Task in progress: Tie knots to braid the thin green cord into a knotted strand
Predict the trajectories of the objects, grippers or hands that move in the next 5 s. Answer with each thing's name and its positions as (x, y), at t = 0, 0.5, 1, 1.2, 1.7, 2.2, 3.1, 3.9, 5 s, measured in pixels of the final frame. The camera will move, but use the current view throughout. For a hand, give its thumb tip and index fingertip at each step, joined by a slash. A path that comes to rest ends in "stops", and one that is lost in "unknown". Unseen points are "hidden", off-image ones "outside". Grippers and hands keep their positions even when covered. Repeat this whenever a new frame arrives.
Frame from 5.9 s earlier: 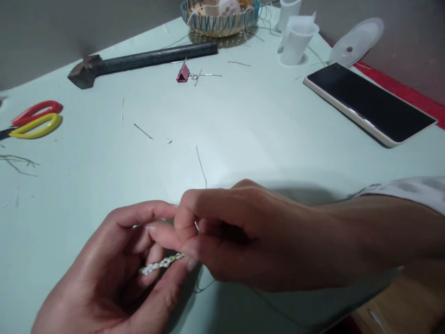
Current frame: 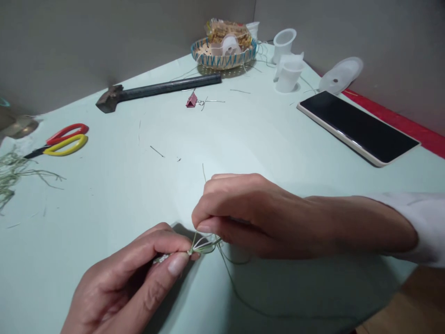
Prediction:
green and white braided cord: (189, 251) (187, 248) (189, 254) (188, 245) (193, 201) (193, 186) hidden (171, 194) (159, 188)
right hand: (211, 227)/(201, 236) (215, 241)/(206, 249) (208, 262)/(206, 278) (206, 252)/(202, 273) (211, 217)/(200, 211) (214, 216)/(196, 220) unknown

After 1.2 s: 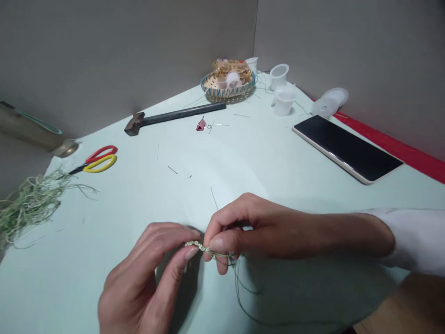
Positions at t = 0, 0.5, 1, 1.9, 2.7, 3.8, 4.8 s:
green and white braided cord: (200, 247) (204, 214) (204, 202) (206, 235) (186, 206) (178, 202) (183, 202)
left hand: (195, 249)/(201, 241) (200, 235)/(204, 228) (198, 217)/(198, 217) (223, 289)/(204, 307) (189, 219)/(189, 234) (185, 219)/(184, 230) (185, 218)/(187, 222)
right hand: (213, 251)/(210, 268) (217, 226)/(209, 221) (219, 225)/(207, 228) (187, 174)/(199, 211) (165, 175)/(166, 175) (176, 159)/(175, 162) (203, 223)/(210, 231)

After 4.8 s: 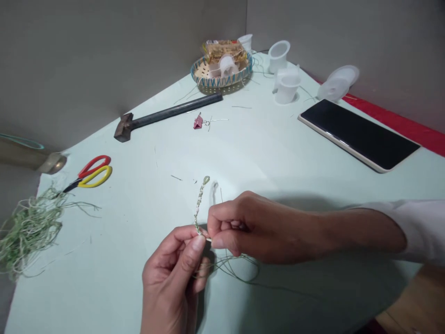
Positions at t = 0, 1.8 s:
green and white braided cord: (197, 218) (146, 237)
left hand: (202, 234)/(204, 237) (183, 265)/(172, 262)
right hand: (223, 240)/(233, 249) (222, 285)/(216, 282)

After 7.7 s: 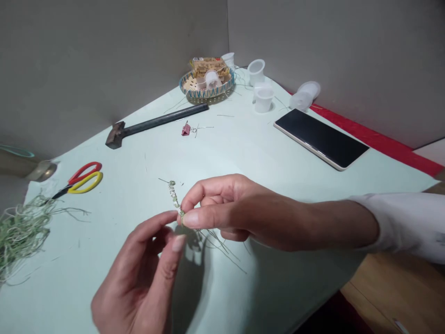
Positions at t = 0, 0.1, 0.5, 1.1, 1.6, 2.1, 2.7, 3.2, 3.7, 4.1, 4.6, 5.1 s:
green and white braided cord: (179, 210) (176, 213) (170, 217) (180, 230) (200, 237) (200, 237) (206, 222) (199, 234) (192, 225) (183, 212) (178, 196) (180, 200)
pink binder clip: (186, 130) (186, 130) (186, 130) (186, 130) (186, 130) (186, 130) (186, 130) (186, 130) (186, 130) (186, 130) (177, 128) hidden
left hand: (183, 231)/(170, 216) (190, 229)/(176, 210) (183, 235)/(180, 215) (187, 238)/(186, 221) (209, 248)/(210, 254) (203, 240)/(208, 255) (200, 234)/(208, 256) (194, 232)/(199, 262) (189, 219)/(187, 246) (177, 208)/(184, 225) (172, 205)/(179, 221) (172, 207)/(175, 226)
right hand: (187, 233)/(188, 225) (181, 234)/(186, 231) (189, 225)/(178, 229) (193, 227)/(188, 226) (199, 220)/(178, 223) (201, 215)/(186, 219) (203, 198)/(191, 203) (210, 226)/(216, 237) (199, 216)/(206, 224) (190, 209)/(196, 212) (184, 139)/(181, 128) (183, 131)/(180, 120)

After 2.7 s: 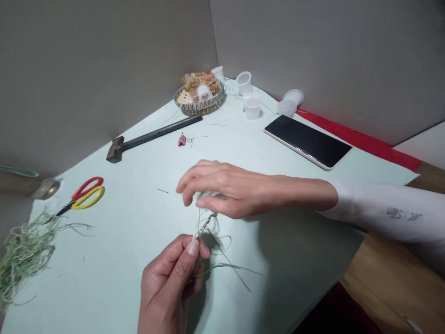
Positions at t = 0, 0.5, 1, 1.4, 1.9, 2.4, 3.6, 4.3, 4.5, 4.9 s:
green and white braided cord: (203, 228) (197, 240) (191, 232) (181, 220) (176, 205) (179, 209) (176, 205) (164, 206) (166, 205) (171, 215)
pink binder clip: (182, 140) (182, 140) (182, 140) (182, 140) (179, 143) hidden (225, 169) (227, 176) (209, 186) (189, 205)
left hand: (198, 240)/(206, 261) (193, 239)/(199, 267) (187, 226)/(187, 252) (176, 217)/(184, 233) (172, 214)/(179, 229) (171, 216)/(175, 234) (169, 222)/(170, 237) (156, 222)/(160, 233) (160, 226)/(163, 231) (161, 228)/(169, 242)
right hand: (199, 206)/(189, 212) (207, 232)/(213, 242) (197, 223)/(204, 230) (188, 217)/(194, 219) (180, 150)/(177, 140) (179, 142)/(176, 132) (228, 166)/(229, 169) (226, 179)/(222, 177) (212, 193)/(198, 177) (194, 211)/(170, 198)

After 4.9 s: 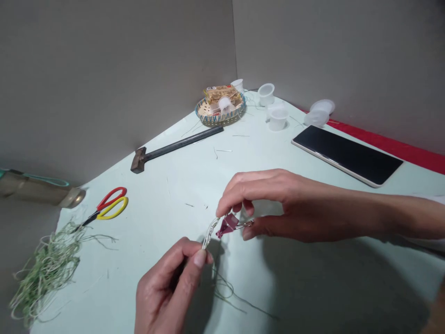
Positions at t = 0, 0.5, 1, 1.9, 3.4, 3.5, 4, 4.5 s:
green and white braided cord: (209, 234) (213, 246) (215, 250) (225, 295) (221, 253) stops
pink binder clip: (229, 225) (226, 238) (217, 245) hidden (229, 247) (229, 247) (228, 245) (225, 243)
left hand: (202, 250)/(208, 266) (210, 255)/(215, 269) (217, 259)/(214, 280) (218, 262)/(221, 264) (215, 255)/(226, 271) (214, 256)/(226, 274) (213, 256)/(224, 274) (214, 251)/(225, 271)
right hand: (244, 234)/(219, 220) (248, 223)/(242, 244) (231, 242)/(255, 255) (238, 270)/(239, 264) (244, 240)/(229, 246) (245, 240)/(229, 243) (243, 240)/(222, 235) (240, 247)/(220, 227)

